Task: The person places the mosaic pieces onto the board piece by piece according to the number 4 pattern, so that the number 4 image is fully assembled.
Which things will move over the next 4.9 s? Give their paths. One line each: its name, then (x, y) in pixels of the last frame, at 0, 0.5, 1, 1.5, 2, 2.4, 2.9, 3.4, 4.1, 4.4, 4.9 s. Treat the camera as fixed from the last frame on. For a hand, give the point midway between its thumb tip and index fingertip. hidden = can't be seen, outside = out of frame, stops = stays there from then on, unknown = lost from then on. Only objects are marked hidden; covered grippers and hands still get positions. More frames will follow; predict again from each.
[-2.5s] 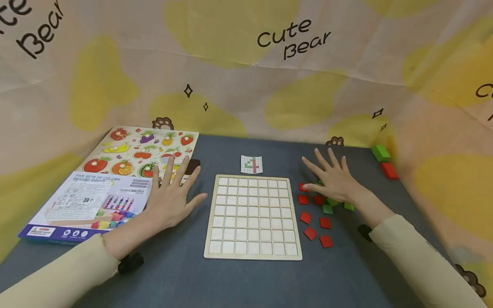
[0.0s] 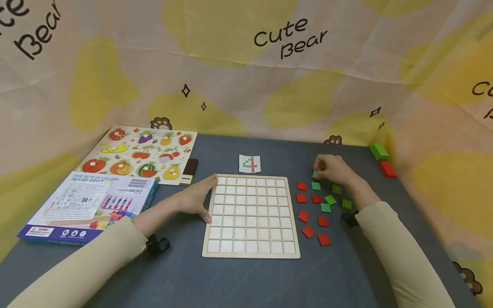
green square tile: (315, 174) (267, 178) (262, 182) stops
green square tile: (316, 186) (316, 186) (316, 186) (316, 186) (316, 186) (315, 186) (315, 182) (275, 176) (251, 189) stops
right hand: (312, 175) (265, 176) (259, 180) (267, 176) (310, 181) (313, 186) (312, 181) (273, 175) (248, 188) (248, 190) (268, 180)

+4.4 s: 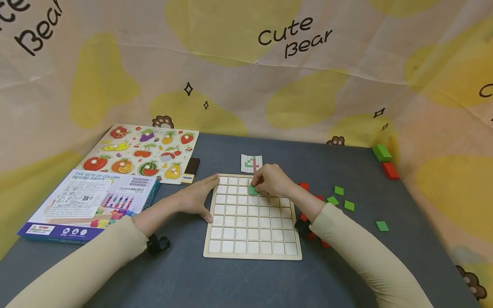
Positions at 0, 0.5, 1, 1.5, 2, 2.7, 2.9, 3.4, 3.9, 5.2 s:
lime green square tile: (339, 191) (339, 191) (339, 191) (339, 191) (338, 187) (277, 179) (258, 185) (242, 198) stops
right hand: (250, 190) (270, 181) (326, 182) (336, 191) (336, 188) (275, 178) (256, 183) (240, 196) (241, 198) (332, 202)

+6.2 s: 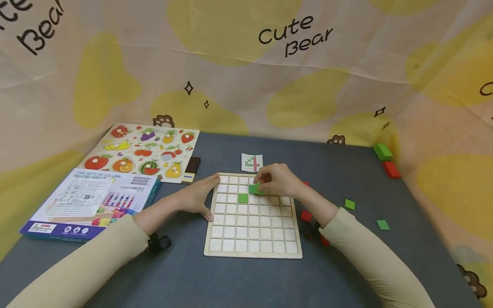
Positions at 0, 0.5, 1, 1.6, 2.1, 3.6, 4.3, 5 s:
lime green square tile: (260, 190) (233, 205) stops
green square tile: (328, 207) (328, 207) (328, 207) (328, 207) (328, 207) (288, 191) (231, 214) (230, 220)
right hand: (254, 188) (230, 202) (230, 208) (271, 190) (324, 197) (282, 191) (228, 211) (228, 219)

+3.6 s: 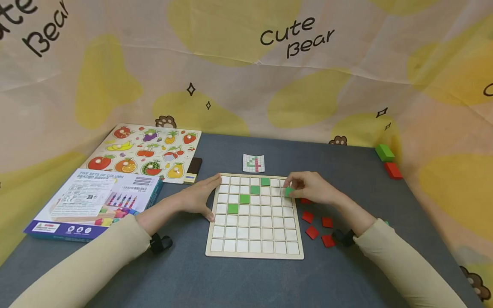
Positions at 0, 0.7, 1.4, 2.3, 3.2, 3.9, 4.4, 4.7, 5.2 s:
green square tile: (289, 192) (232, 214) (231, 220) stops
lime green square tile: (352, 205) (352, 205) (352, 205) (352, 205) (351, 204) (291, 196) (246, 215) (244, 220) (243, 220)
right hand: (283, 192) (229, 211) (230, 220) (323, 188) (349, 206) (287, 195) (242, 214) (238, 218) (246, 214)

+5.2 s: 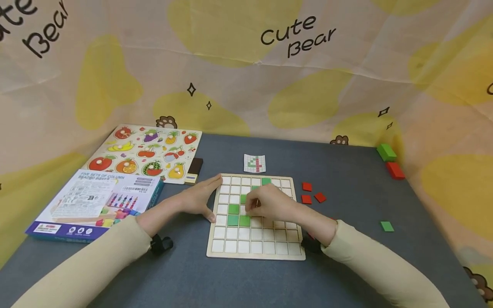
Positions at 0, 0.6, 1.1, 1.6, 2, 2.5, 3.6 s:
green square tile: (387, 226) (387, 226) (387, 226) (383, 223) (335, 199) (268, 212) (256, 221)
right hand: (247, 214) (340, 200) (388, 221) (381, 222) (334, 199) (265, 210) (270, 197)

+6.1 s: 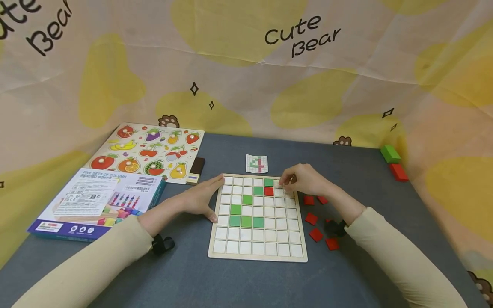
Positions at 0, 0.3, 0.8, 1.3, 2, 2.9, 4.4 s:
red square tile: (309, 200) (309, 200) (308, 199) (290, 191) (269, 201) stops
red square tile: (322, 199) (322, 199) (322, 199) (322, 199) (322, 199) (322, 199) (270, 211)
right hand: (280, 188) (300, 194) (306, 201) (286, 191) (267, 200) (311, 194) (267, 208)

